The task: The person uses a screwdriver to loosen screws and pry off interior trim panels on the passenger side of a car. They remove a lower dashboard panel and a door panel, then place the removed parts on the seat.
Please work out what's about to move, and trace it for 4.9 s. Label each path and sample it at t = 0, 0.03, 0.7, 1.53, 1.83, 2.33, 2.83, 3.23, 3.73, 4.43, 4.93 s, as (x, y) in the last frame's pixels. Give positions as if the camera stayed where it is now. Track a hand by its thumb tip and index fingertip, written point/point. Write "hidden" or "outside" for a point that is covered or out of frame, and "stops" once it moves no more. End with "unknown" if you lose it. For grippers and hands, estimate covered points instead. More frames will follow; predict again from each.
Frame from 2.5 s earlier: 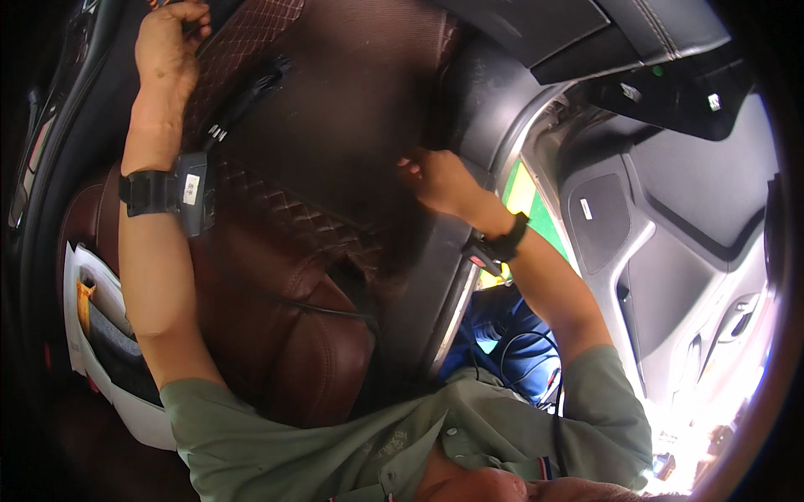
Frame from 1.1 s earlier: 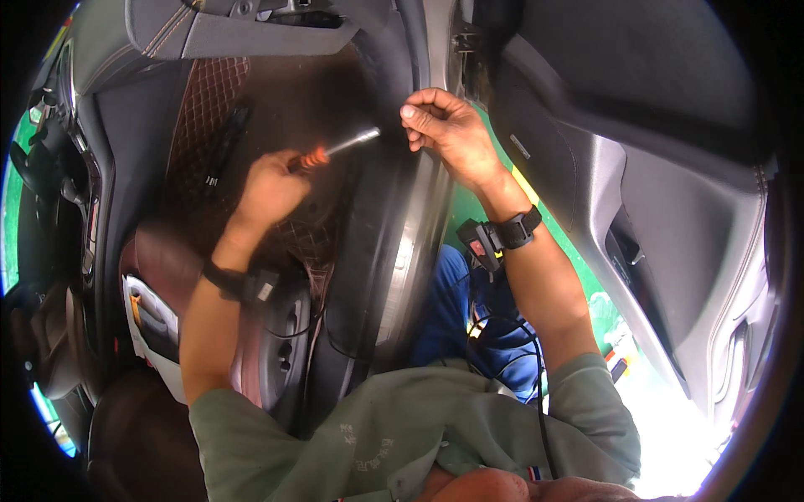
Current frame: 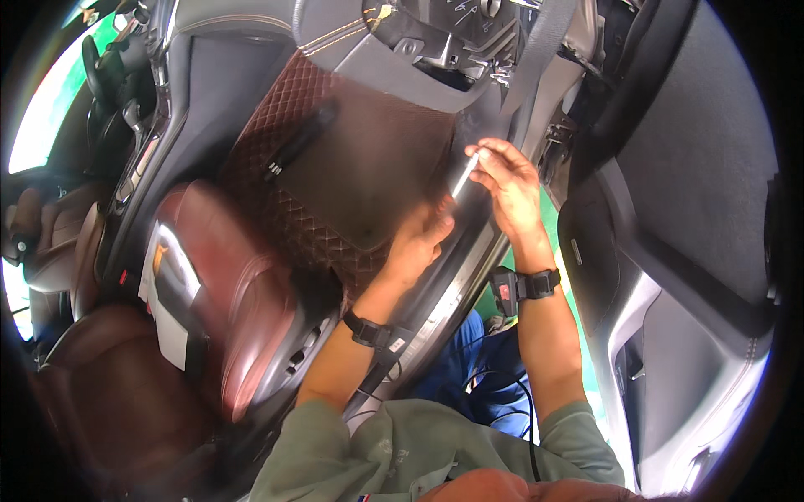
orange and black handled screwdriver: (457, 188) (457, 187) (454, 152) (446, 158) stops
left hand: (450, 213)/(451, 208) (451, 210)/(452, 206) (455, 166)/(458, 172) (451, 171)/(451, 163) (457, 172)/(454, 159) (452, 174)/(454, 162) (457, 177)/(453, 160) stops
right hand: (484, 151)/(478, 140) (480, 146)/(474, 136) (478, 113)/(475, 104) (480, 118)/(475, 105) (481, 120)/(475, 104) (482, 120)/(474, 105) (482, 116)/(474, 103) (483, 115)/(473, 102) (480, 111)/(474, 101) stops

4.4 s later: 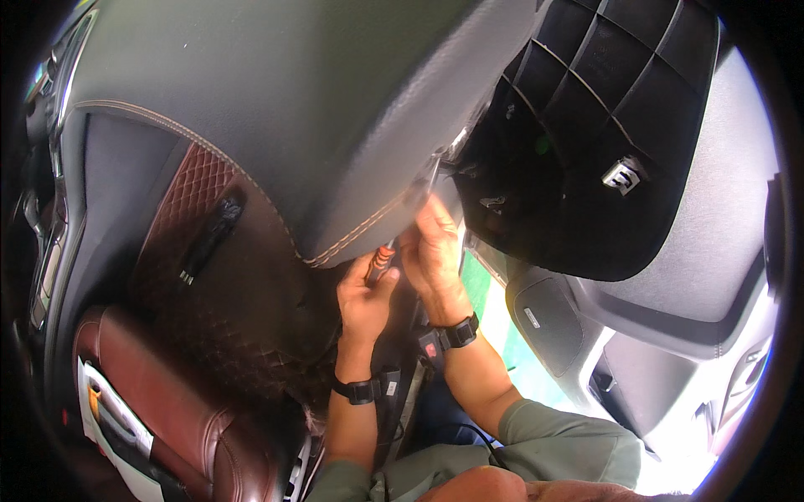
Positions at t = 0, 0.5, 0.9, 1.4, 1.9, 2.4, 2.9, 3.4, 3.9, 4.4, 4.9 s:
orange and black handled screwdriver: (384, 256) (388, 259) (396, 253) (392, 251) (393, 251) (395, 249) (399, 252) (396, 252) (398, 250) (400, 252) (393, 252)
left hand: (397, 267)/(387, 250) (400, 271)/(390, 252) (406, 270)/(396, 245) (403, 266)/(393, 245) (400, 261)/(389, 242) (377, 257)/(383, 261) (375, 257)/(386, 259) (379, 261)/(378, 254) (360, 259)/(386, 253) (360, 258)/(389, 255) (381, 263)/(381, 253)

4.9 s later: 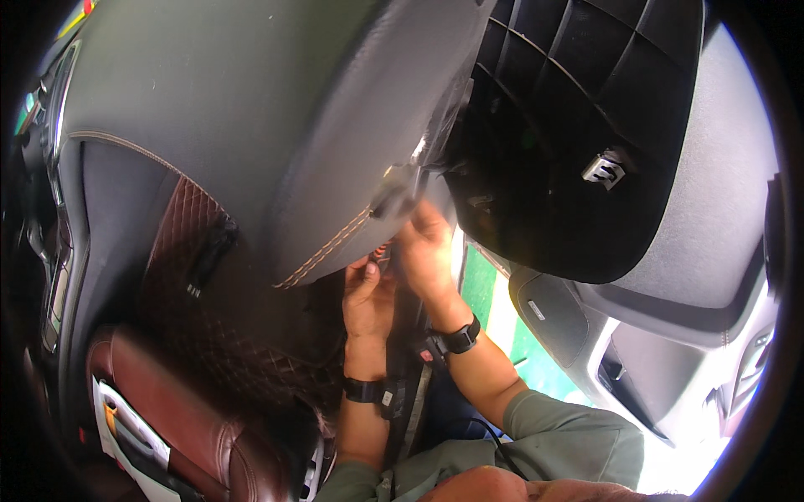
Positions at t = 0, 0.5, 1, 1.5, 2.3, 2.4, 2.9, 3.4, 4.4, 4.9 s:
left hand: (371, 264)/(371, 254) (360, 260)/(381, 262) (389, 272)/(387, 267) (388, 263)/(410, 251) (386, 273)/(378, 252) (388, 278)/(382, 257) (381, 283)/(376, 269) (384, 274)/(377, 256) (367, 257)/(383, 261) (356, 257)/(388, 264)
right hand: (391, 208)/(387, 204) (373, 244)/(377, 244) (392, 219)/(393, 237) (408, 209)/(400, 230) (389, 212)/(375, 233) (395, 210)/(378, 227) (387, 217)/(376, 196) (392, 209)/(384, 197) (398, 202)/(386, 219) (398, 198)/(385, 216)

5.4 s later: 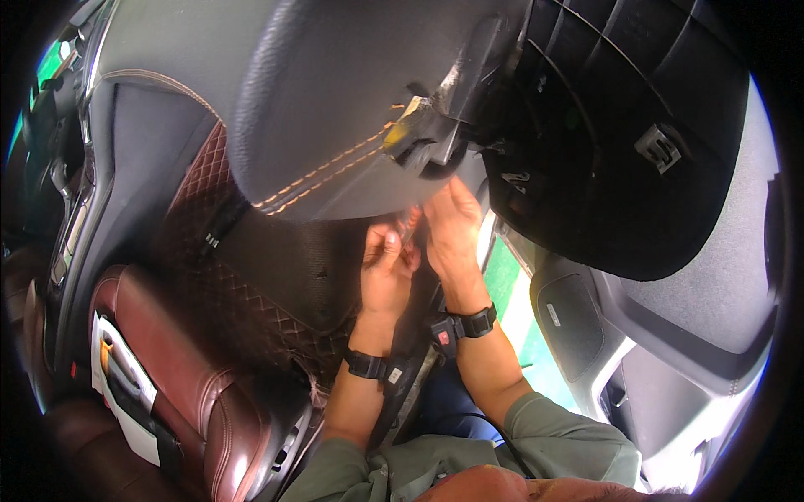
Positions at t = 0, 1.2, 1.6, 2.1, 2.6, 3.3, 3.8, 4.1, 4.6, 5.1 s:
orange and black handled screwdriver: (411, 220) (419, 226) (407, 229) (399, 227) (405, 232) (429, 206) (424, 209) (430, 210) (418, 221) (413, 219)
left hand: (382, 228)/(402, 226) (391, 231)/(418, 238) (405, 236)/(405, 228) (392, 234)/(393, 230) (380, 225)/(413, 220) (407, 225)/(419, 221) (407, 224)/(414, 225) (405, 224)/(423, 234) (400, 230)/(417, 225) (399, 225)/(410, 223)
right hand: (436, 174)/(422, 182) (442, 168)/(426, 187) (403, 210)/(417, 208) (406, 210)/(417, 207) (408, 211)/(420, 203) (430, 199)/(434, 180) (450, 175)/(444, 167) (455, 171)/(448, 159) (441, 174)/(439, 173) (434, 177)/(433, 166)

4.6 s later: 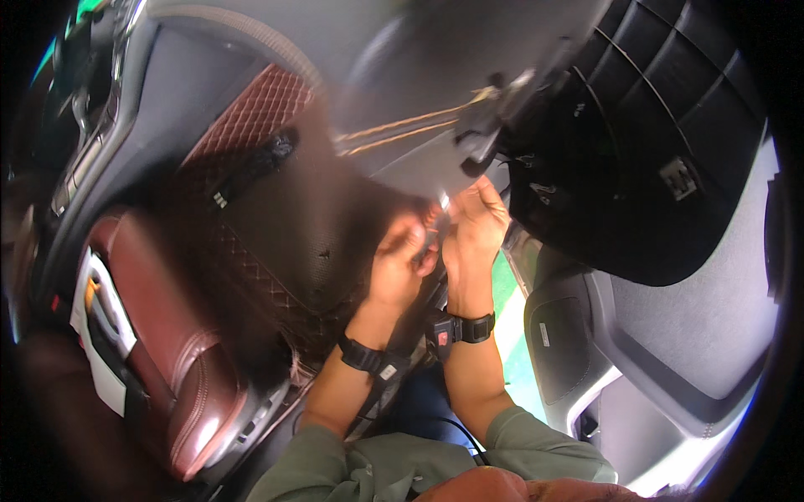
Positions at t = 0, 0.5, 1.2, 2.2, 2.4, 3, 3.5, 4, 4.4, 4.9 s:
orange and black handled screwdriver: (435, 217) (430, 214) (438, 217) (432, 219) (429, 218) (427, 221) (434, 218) (445, 213) (377, 236) (376, 273)
dark ribbed plastic trim panel: (641, 141) (641, 141) (641, 141) (641, 141) (641, 141) (641, 141) (641, 141) (641, 141) (639, 106) (649, 101)
left hand: (415, 222)/(432, 222) (415, 218)/(425, 218) (415, 225)/(433, 223) (415, 219)/(426, 211) (435, 227)/(425, 210) (438, 224)/(431, 201) (447, 218)/(449, 201) (446, 224)/(439, 204) (387, 255)/(382, 248) (378, 294)/(371, 290)
right hand: (466, 177)/(464, 175) (459, 178)/(459, 168) (459, 179)/(454, 169) (457, 179)/(449, 174) (456, 179)/(449, 172) (466, 177)/(456, 172) (462, 181)/(456, 172) (464, 193)/(464, 209) (494, 210)/(518, 189) (502, 185)/(518, 157)

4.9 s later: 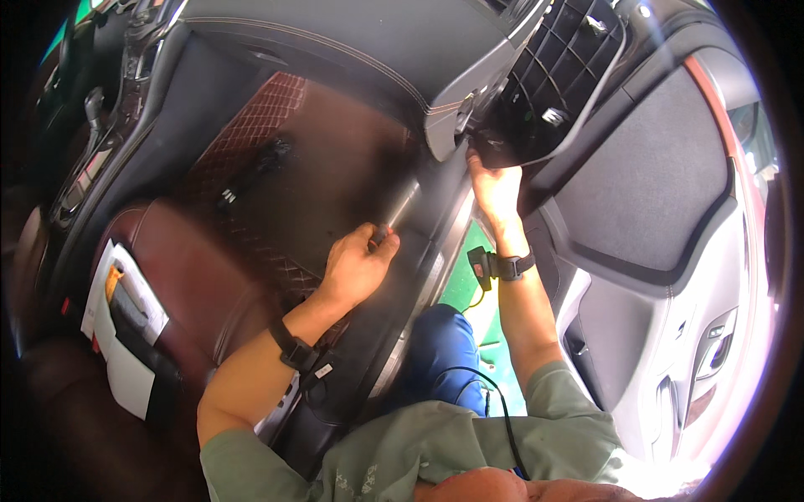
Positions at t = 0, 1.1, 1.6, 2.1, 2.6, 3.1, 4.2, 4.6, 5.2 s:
orange and black handled screwdriver: (388, 222) (407, 241) (383, 130) (380, 112) (381, 110) (383, 108) (393, 78) (402, 84) hidden
dark ribbed plastic trim panel: (553, 82) (541, 78) (556, 55) (569, 55) (555, 47) (539, 47) (504, 89) (517, 94) (541, 96)
left hand: (393, 236)/(384, 239) (415, 255)/(398, 262) (416, 144)/(396, 155) (409, 131)/(386, 116) (416, 130)/(389, 121) (417, 128)/(387, 119) (469, 128)/(400, 61) (484, 128)/(416, 61) (471, 137)/(418, 85)
right hand: (470, 152)/(479, 132) (459, 149)/(525, 99) (454, 153)/(524, 96) (478, 163)/(537, 105) (450, 155)/(522, 95) (521, 77)/(536, 56) (504, 104)/(508, 89) (517, 115)/(510, 106) (479, 159)/(499, 148)

